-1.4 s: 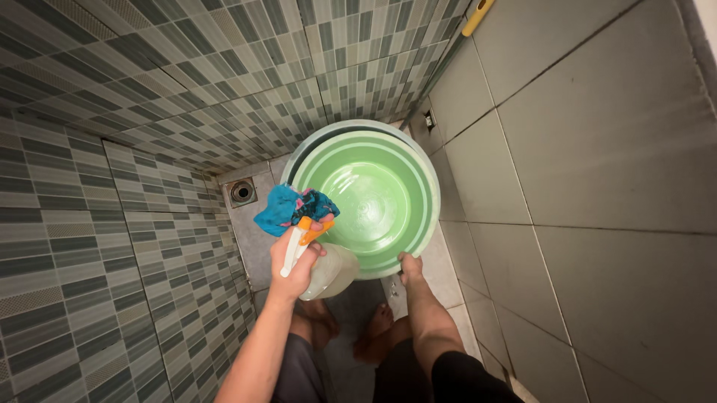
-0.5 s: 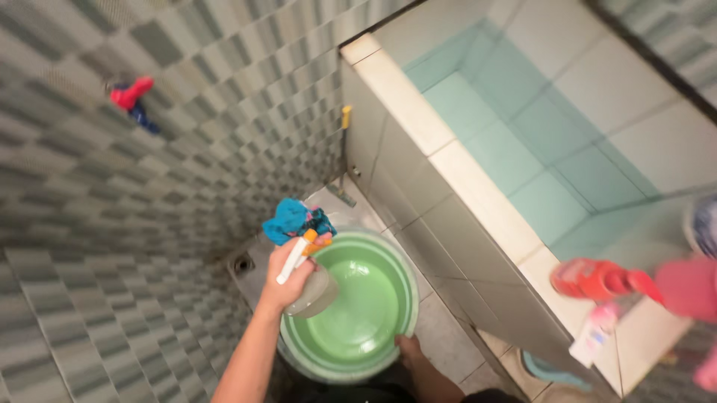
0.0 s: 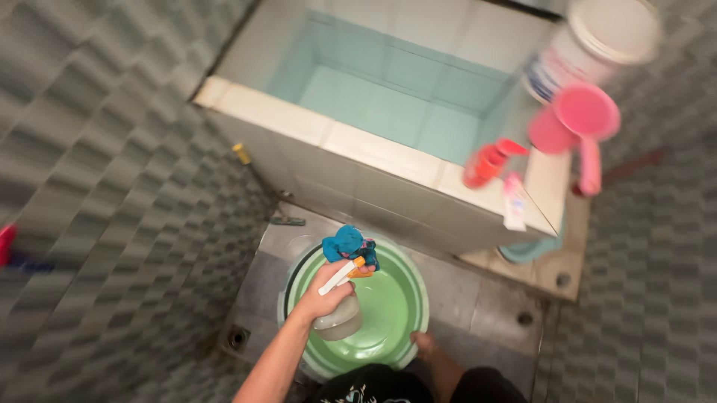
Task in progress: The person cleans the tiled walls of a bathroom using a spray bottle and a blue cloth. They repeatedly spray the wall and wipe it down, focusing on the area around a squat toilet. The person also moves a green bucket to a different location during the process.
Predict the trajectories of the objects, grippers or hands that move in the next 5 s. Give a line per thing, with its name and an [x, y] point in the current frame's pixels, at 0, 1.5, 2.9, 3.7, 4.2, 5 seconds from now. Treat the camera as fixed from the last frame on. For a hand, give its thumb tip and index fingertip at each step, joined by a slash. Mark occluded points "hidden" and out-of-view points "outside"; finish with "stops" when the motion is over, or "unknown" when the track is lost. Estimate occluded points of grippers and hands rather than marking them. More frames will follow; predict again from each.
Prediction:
green bucket nested in a grey bucket: [361, 308] [624, 346] [656, 191] [650, 195] [615, 198] [615, 198]
spray bottle with white and orange trigger: [338, 305] [621, 343] [668, 232] [658, 263] [645, 297] [499, 350]
blue cloth: [350, 246] [642, 299] [659, 200] [643, 227] [641, 257] [456, 321]
left hand: [349, 287]/[366, 270] [633, 340]/[660, 333] [671, 227]/[684, 213] [663, 258]/[666, 246] [661, 293]/[662, 275] [488, 331]/[480, 312]
right hand: [405, 331]/[399, 327] outside [644, 251]/[645, 249] [639, 248]/[632, 253] [660, 256]/[633, 269] [476, 273]/[465, 274]

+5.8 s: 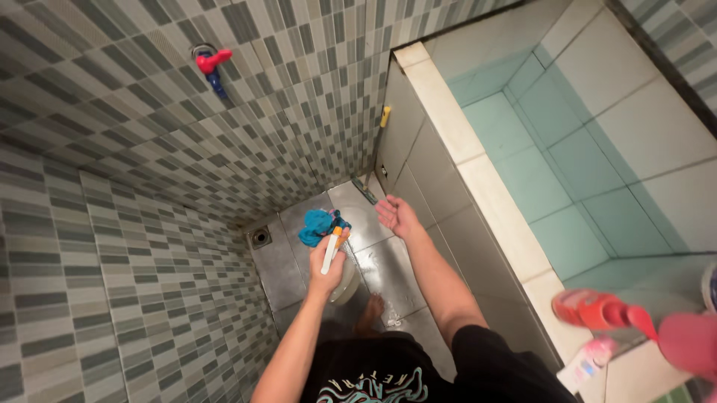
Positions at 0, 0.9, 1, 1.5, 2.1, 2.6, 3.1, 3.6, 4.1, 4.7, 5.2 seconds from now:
spray bottle with white and orange trigger: [339, 269] [320, 147] [311, 137] [295, 103] [357, 142] [412, 225] [445, 310] [493, 392] outside outside outside
blue cloth: [322, 226] [323, 115] [312, 106] [295, 74] [386, 114] [463, 211] [499, 309] [550, 391] outside outside outside
long floor brush with yellow grip: [375, 152] [375, 152] [354, 105] [338, 96] [378, 172] [444, 251] [493, 339] outside outside outside outside
left hand: [340, 252]/[343, 233] [325, 139]/[336, 125] [315, 130]/[326, 117] [301, 98]/[309, 85] [372, 143]/[385, 134] [430, 230]/[449, 237] [465, 321]/[484, 332] [516, 402]/outside outside outside outside
right hand: [391, 196]/[384, 192] [364, 89]/[363, 89] [354, 76]/[353, 77] [341, 68]/[348, 69] [393, 152]/[402, 148] [474, 245]/[481, 246] [523, 362]/[523, 368] outside outside outside outside

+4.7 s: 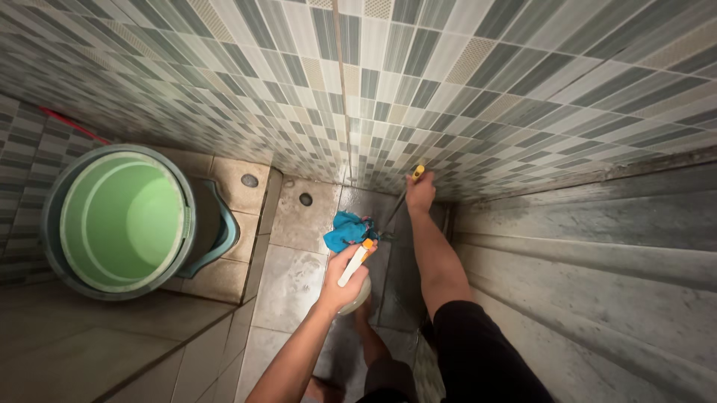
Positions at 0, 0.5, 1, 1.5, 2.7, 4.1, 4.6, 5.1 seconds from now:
spray bottle with white and orange trigger: [354, 284] [338, 304] [196, 354] outside outside outside outside outside
blue cloth: [348, 231] [356, 242] [243, 270] [128, 320] outside outside outside outside
long floor brush with yellow grip: [398, 205] [422, 238] [422, 238] hidden hidden hidden hidden hidden
left hand: [359, 268]/[371, 248] [354, 287]/[373, 272] [222, 335]/[237, 315] [7, 374]/[7, 349] outside outside outside outside
right hand: [406, 173]/[420, 175] [392, 229]/[383, 225] [276, 263]/[265, 251] [126, 323]/[117, 312] outside outside outside outside

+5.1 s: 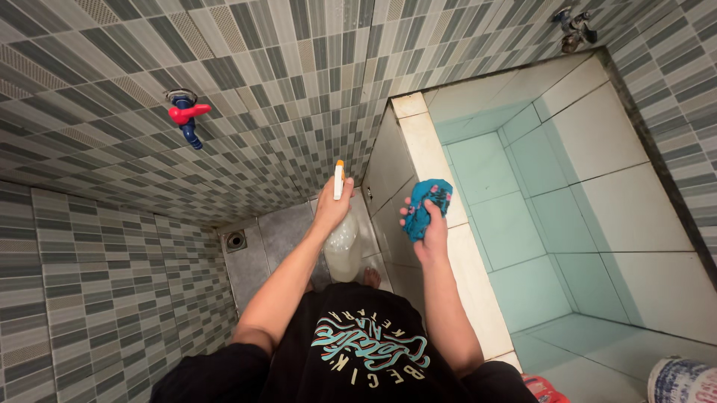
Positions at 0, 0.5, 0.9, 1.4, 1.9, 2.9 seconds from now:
spray bottle with white and orange trigger: [341, 229] [343, 214] [366, 118] [385, 117] [393, 135] [465, 145]
blue cloth: [427, 207] [415, 197] [440, 178] [428, 188] [430, 195] [467, 212]
left hand: [350, 180]/[349, 185] [354, 175]/[351, 171] [378, 91]/[380, 78] [403, 86]/[405, 79] [416, 107]/[417, 99] [464, 171]/[461, 125]
right hand: [427, 201]/[417, 194] [413, 192]/[416, 187] [440, 197]/[449, 177] [429, 215]/[441, 174] [430, 206]/[443, 176] [453, 193]/[468, 180]

